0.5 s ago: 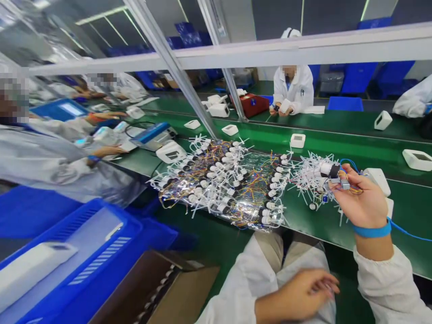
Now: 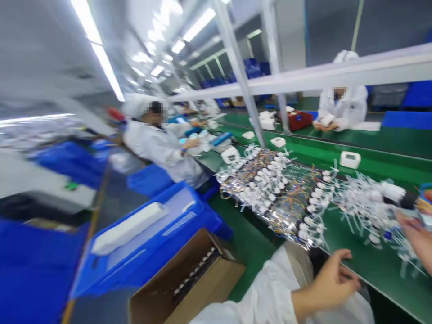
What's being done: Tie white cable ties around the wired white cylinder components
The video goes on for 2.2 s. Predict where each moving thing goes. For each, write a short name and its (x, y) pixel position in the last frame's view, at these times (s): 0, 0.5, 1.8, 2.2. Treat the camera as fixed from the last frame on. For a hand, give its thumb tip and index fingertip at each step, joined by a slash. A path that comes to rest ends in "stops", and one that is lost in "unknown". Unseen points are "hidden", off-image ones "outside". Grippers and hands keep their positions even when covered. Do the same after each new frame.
wired white cylinder component with blue valve: (400, 196) hidden (395, 258) (396, 260)
wired white and black cylinder component: (373, 238) (373, 238) (406, 230) (378, 240)
left hand: (360, 293)/(349, 254) (363, 263)/(367, 251) (349, 235)/(353, 240) (351, 231)/(356, 238)

